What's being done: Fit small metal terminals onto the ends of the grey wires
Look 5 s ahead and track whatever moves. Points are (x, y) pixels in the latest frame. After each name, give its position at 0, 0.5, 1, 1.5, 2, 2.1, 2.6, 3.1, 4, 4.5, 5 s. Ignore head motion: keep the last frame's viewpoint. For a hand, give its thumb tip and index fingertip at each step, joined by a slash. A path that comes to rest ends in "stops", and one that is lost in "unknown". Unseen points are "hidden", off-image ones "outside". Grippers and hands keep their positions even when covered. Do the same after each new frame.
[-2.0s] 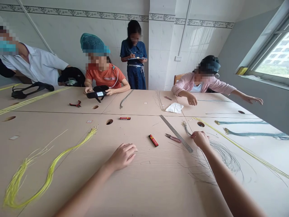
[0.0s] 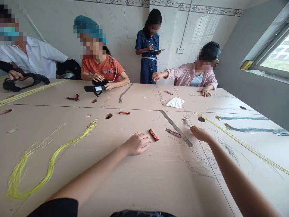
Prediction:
bundle of grey wires: (221, 146) (207, 150) (209, 150) (213, 146) (221, 142) (225, 145) (215, 142) (217, 143) (223, 147) (221, 145) (217, 142)
left hand: (148, 145)/(151, 145) (190, 127)/(192, 124) (189, 126)/(190, 129) (181, 123)/(183, 126) (180, 123)/(183, 126) (180, 122)/(182, 125) (177, 115)/(179, 119) (176, 111)/(176, 115) (176, 112)/(179, 116) (178, 113)/(180, 117) (176, 113)/(178, 117)
right hand: (192, 129)/(191, 132) (191, 126)/(190, 131) (191, 125)/(192, 131) (201, 132)/(201, 136) (226, 144)/(229, 150) (235, 153)/(240, 160) (252, 162)/(260, 172) unknown

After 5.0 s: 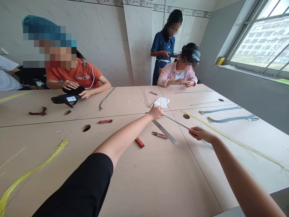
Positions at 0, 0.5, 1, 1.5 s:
bundle of grey wires: (201, 139) (203, 140) (207, 141) (214, 150)
left hand: (160, 114)/(163, 118) (164, 110)/(165, 114) (166, 116)/(169, 120) (169, 120)/(172, 124)
right hand: (187, 129)/(195, 136) (209, 146)/(216, 157) (220, 150)/(226, 162) (231, 151)/(235, 151)

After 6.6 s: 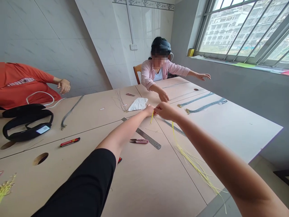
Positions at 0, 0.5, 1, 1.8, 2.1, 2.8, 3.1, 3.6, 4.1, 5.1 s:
bundle of grey wires: (178, 130) (178, 130) (178, 130) (178, 130) (178, 130) (178, 130) (178, 130) (178, 130) (178, 132) (173, 126)
bundle of yellow wires: (178, 148) (180, 150) (179, 149) (189, 151) (187, 147) (184, 149) (185, 148) (180, 147) (180, 143) (180, 143)
right hand: (156, 110)/(154, 116) (162, 116)/(161, 123) (160, 123)/(159, 129) (178, 136)/(180, 139) (190, 141)/(195, 149) (198, 153)/(196, 155) (203, 157)/(200, 156) (183, 134)/(182, 132) (180, 131)/(179, 134) (168, 125)/(170, 118)

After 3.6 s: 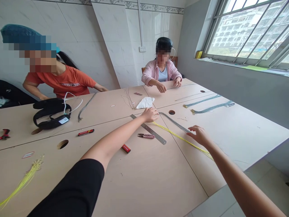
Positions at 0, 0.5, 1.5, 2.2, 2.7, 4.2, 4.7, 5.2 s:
bundle of grey wires: (186, 130) (183, 129) (177, 122) (185, 122) (184, 110) (207, 114) (132, 133) (132, 133)
left hand: (157, 117)/(159, 115) (160, 114)/(161, 114) (160, 113)/(160, 115) (159, 110)/(160, 113) (163, 108)/(165, 110) (166, 107)/(167, 110) (167, 108)/(169, 103) (146, 120)/(149, 109)
right hand: (187, 132)/(187, 130) (185, 129)/(184, 132) (173, 123)/(175, 117) (176, 116)/(177, 120) (186, 114)/(184, 115) (218, 138)/(219, 135) unknown

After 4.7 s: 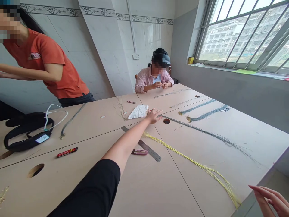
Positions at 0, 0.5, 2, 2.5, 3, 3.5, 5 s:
left hand: (161, 117)/(163, 111) (138, 134)/(140, 121) (50, 216)/(53, 216) outside outside outside/(5, 214) unknown

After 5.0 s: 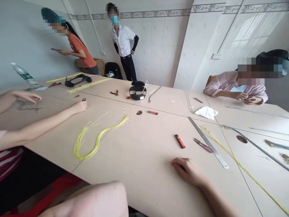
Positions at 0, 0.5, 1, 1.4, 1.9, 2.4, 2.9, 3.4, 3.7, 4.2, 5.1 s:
small metal terminal: hidden hidden hidden hidden hidden hidden hidden hidden (137, 129) (164, 145) (169, 151)
right hand: (175, 164)/(173, 168) (176, 164)/(172, 168) (176, 165)/(173, 168) (176, 165)/(174, 169) (176, 165)/(173, 169) (176, 165)/(174, 170) (176, 165)/(174, 170) (176, 165)/(174, 170) (176, 165)/(173, 169) (176, 159)/(174, 163) (172, 152)/(168, 152)

